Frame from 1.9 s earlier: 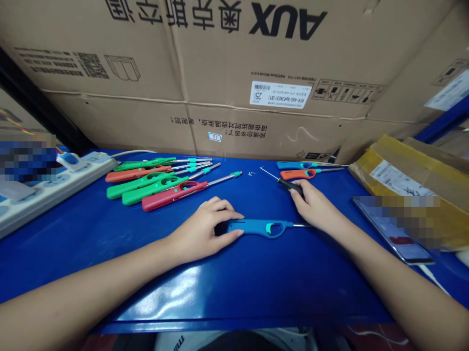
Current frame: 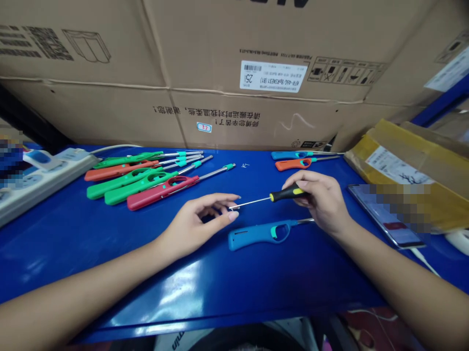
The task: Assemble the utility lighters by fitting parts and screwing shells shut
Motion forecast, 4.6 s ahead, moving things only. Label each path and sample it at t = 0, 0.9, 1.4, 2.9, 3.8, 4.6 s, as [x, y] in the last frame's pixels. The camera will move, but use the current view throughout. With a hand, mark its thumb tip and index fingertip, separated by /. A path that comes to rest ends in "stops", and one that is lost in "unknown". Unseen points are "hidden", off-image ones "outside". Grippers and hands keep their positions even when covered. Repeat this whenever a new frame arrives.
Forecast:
black and yellow screwdriver: [279, 195] [291, 199] [275, 203] [268, 209] [300, 170] [274, 208]
small silver screw: [231, 209] [234, 224] [233, 223] [230, 224] [248, 212] [240, 239]
left hand: [239, 215]/[240, 200] [238, 223]/[240, 224] [234, 224]/[237, 226] [231, 223]/[230, 225] [244, 248]/[250, 230] [248, 253]/[251, 231]
right hand: [295, 183]/[286, 189] [314, 182]/[294, 189] [286, 196]/[275, 196] [262, 216]/[265, 205] [296, 165]/[301, 143] [261, 222]/[264, 184]

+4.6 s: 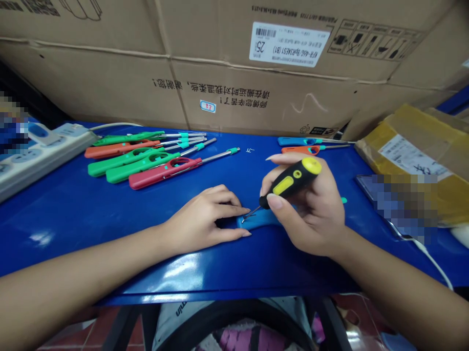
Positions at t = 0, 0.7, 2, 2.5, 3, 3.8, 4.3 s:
black and yellow screwdriver: [282, 188] [281, 186] [279, 188] [287, 188] [294, 179] [303, 175] [301, 174]
left hand: [249, 235]/[253, 215] [249, 234]/[253, 214] [248, 234]/[252, 215] [248, 235]/[252, 214] [247, 218]/[250, 217] [244, 210]/[245, 204] [244, 219]/[255, 203]
right hand: [267, 202]/[273, 161] [266, 201]/[270, 167] [265, 203]/[269, 168] [274, 198]/[281, 165] [282, 187]/[287, 159] [298, 174]/[306, 149] [294, 174]/[301, 149]

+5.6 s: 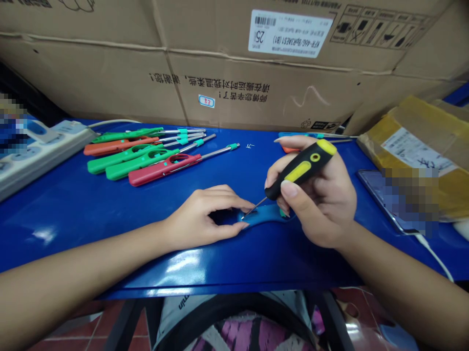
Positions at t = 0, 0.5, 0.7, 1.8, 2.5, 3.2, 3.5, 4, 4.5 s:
black and yellow screwdriver: [289, 177] [283, 184] [282, 184] [286, 186] [279, 179] [284, 183] [284, 182] [282, 181] [280, 181]
left hand: [248, 228]/[258, 211] [249, 233]/[259, 209] [250, 233]/[260, 210] [249, 231]/[259, 210] [249, 231]/[258, 211] [248, 232]/[257, 211] [247, 231]/[252, 214] [249, 231]/[248, 218] [249, 231]/[248, 217]
right hand: [282, 187]/[283, 146] [274, 198]/[274, 153] [272, 198]/[273, 154] [276, 201]/[275, 157] [256, 196]/[272, 159] [264, 202]/[282, 170] [263, 200]/[283, 167] [263, 199]/[279, 168] [260, 202]/[274, 170]

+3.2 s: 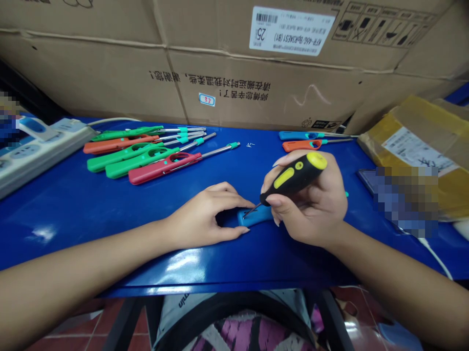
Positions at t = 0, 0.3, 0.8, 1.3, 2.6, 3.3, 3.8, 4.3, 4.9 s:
black and yellow screwdriver: [284, 182] [284, 181] [282, 180] [280, 181] [271, 177] [284, 177] [286, 178] [290, 186] [286, 183]
left hand: [248, 231]/[257, 210] [247, 230]/[251, 213] stops
right hand: [263, 201]/[282, 170] [263, 200]/[283, 166] [263, 198]/[279, 167] [260, 201]/[274, 169] [273, 195]/[266, 139] [293, 175]/[276, 139] [282, 187]/[280, 136] [288, 202]/[291, 127] [275, 196]/[283, 146]

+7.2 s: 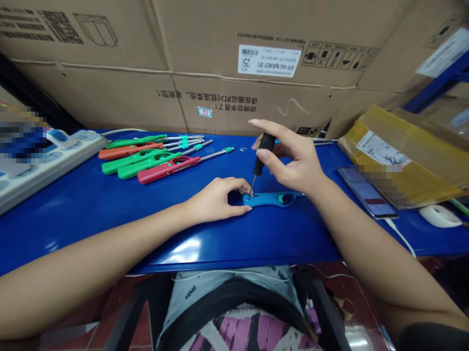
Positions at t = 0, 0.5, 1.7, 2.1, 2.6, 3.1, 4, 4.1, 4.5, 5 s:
right hand: [259, 158]/[253, 127] [258, 164]/[250, 134] [265, 154]/[249, 133] [260, 158]/[253, 134] [252, 167]/[252, 142] [265, 158]/[245, 139] [251, 174]/[248, 147] [256, 170]/[243, 145] [258, 167]/[244, 143] [254, 167]/[242, 142]

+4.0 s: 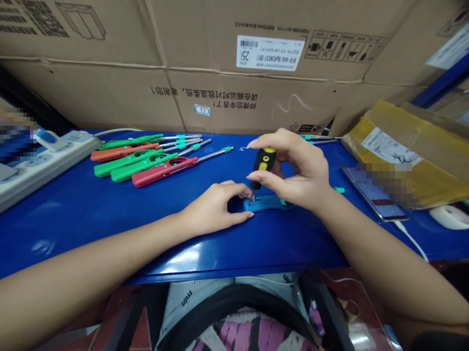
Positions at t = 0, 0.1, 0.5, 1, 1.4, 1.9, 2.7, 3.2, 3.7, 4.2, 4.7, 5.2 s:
black and yellow screwdriver: [260, 170] [256, 171] [256, 167] [255, 169] [254, 169] [255, 169] [253, 170] [249, 172] [249, 174] [248, 175] [291, 123] [258, 168]
blue utility lighter: [272, 202] [272, 202] [271, 199] [268, 197] [267, 196] [266, 196] [265, 195] [263, 196] [263, 198] [265, 201] [249, 198] [240, 202]
left hand: [251, 213]/[252, 202] [252, 214]/[253, 201] [252, 213]/[253, 201] [246, 209]/[249, 197] [246, 209]/[249, 198] [247, 209]/[251, 197] [248, 209]/[255, 196] [248, 210]/[253, 200] [248, 211]/[251, 204] [246, 212]/[250, 205] [218, 209]/[232, 197] [240, 213]/[244, 196]
right hand: [252, 178]/[248, 148] [258, 174]/[243, 146] [259, 170]/[243, 143] [255, 171]/[241, 142] [255, 169]/[241, 142] [251, 171]/[242, 144] [250, 173]/[239, 142] [253, 174]/[240, 148] [253, 174]/[233, 146] [248, 175]/[240, 143] [311, 104]/[299, 96] [263, 172]/[256, 167]

